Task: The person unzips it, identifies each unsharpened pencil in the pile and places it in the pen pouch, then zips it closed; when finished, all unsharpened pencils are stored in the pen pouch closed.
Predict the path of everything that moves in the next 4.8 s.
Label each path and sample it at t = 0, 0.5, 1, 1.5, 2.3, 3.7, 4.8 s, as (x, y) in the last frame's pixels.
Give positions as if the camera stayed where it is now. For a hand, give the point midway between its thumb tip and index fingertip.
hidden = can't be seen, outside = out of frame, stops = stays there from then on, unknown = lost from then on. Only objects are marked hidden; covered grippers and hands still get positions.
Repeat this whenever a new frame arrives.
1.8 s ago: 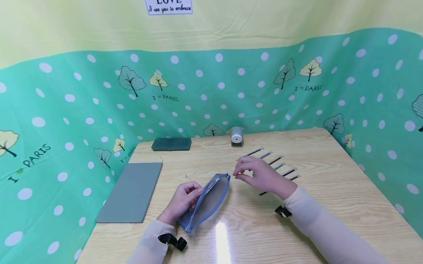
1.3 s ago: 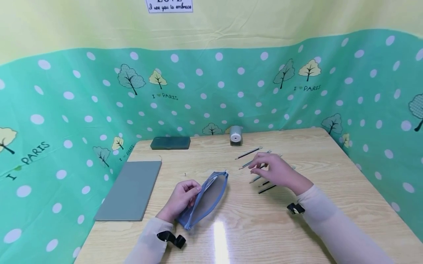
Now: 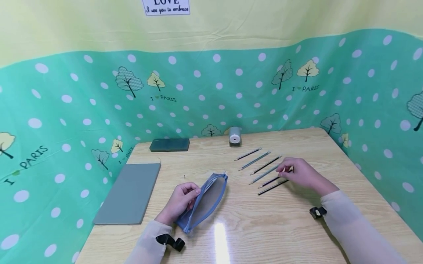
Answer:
black pencil: (278, 185) (278, 185) (278, 185) (278, 187) (279, 188) (265, 182) (237, 181)
right hand: (277, 174) (282, 178) (285, 181) (286, 184) (288, 185) (275, 181) (245, 178)

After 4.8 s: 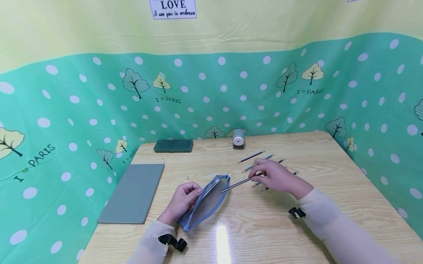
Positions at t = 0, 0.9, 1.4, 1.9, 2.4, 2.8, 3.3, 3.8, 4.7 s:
black pencil: (241, 183) (228, 188) (218, 199) (215, 206) (214, 207) (211, 209) (211, 211) (205, 205) hidden
right hand: (248, 180) (233, 183) (224, 189) (220, 195) (218, 198) (218, 198) (218, 199) (220, 194) (230, 179)

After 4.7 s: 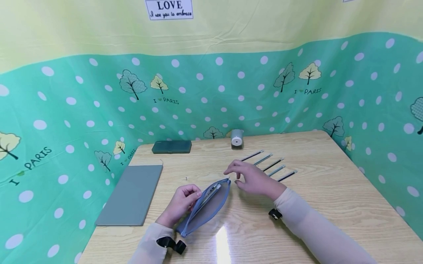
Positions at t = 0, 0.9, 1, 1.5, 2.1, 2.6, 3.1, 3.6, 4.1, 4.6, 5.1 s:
blue mesh pen pouch: (206, 206) (203, 204) (203, 203) (205, 197) (208, 188) (210, 182) (212, 180) (211, 180) stops
left hand: (198, 198) (196, 196) (196, 196) (191, 192) (182, 184) (177, 179) (178, 182) (181, 182) (178, 180) (177, 180) (182, 180)
right hand: (228, 179) (226, 185) (227, 184) (230, 181) (234, 174) (235, 171) (236, 169) (236, 169) (236, 168) (236, 164) (227, 172)

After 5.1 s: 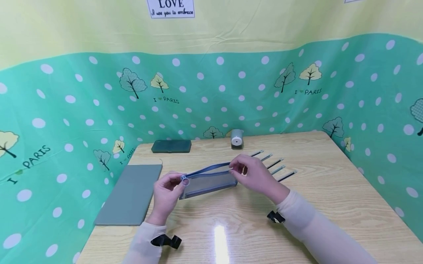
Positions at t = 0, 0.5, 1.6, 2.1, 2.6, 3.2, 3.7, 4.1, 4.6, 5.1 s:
blue mesh pen pouch: (209, 182) (213, 183) (225, 179) (225, 179) (222, 180) (216, 184) (214, 184) (213, 183) stops
left hand: (183, 180) (191, 183) (204, 196) (205, 198) (202, 199) (194, 194) (188, 188) (184, 184) (183, 184) (180, 182)
right hand: (228, 172) (223, 181) (213, 197) (216, 195) (221, 192) (224, 184) (228, 181) (232, 178) (239, 176) (247, 172)

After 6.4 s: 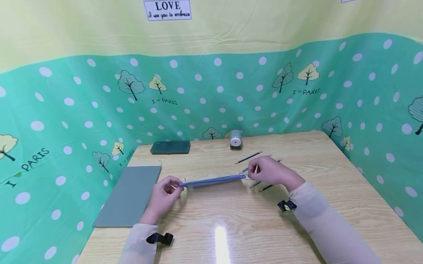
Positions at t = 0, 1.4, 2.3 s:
blue mesh pen pouch: (213, 181) (209, 191) (210, 193)
left hand: (179, 188) (176, 200) (177, 204)
right hand: (250, 177) (242, 207) (243, 209)

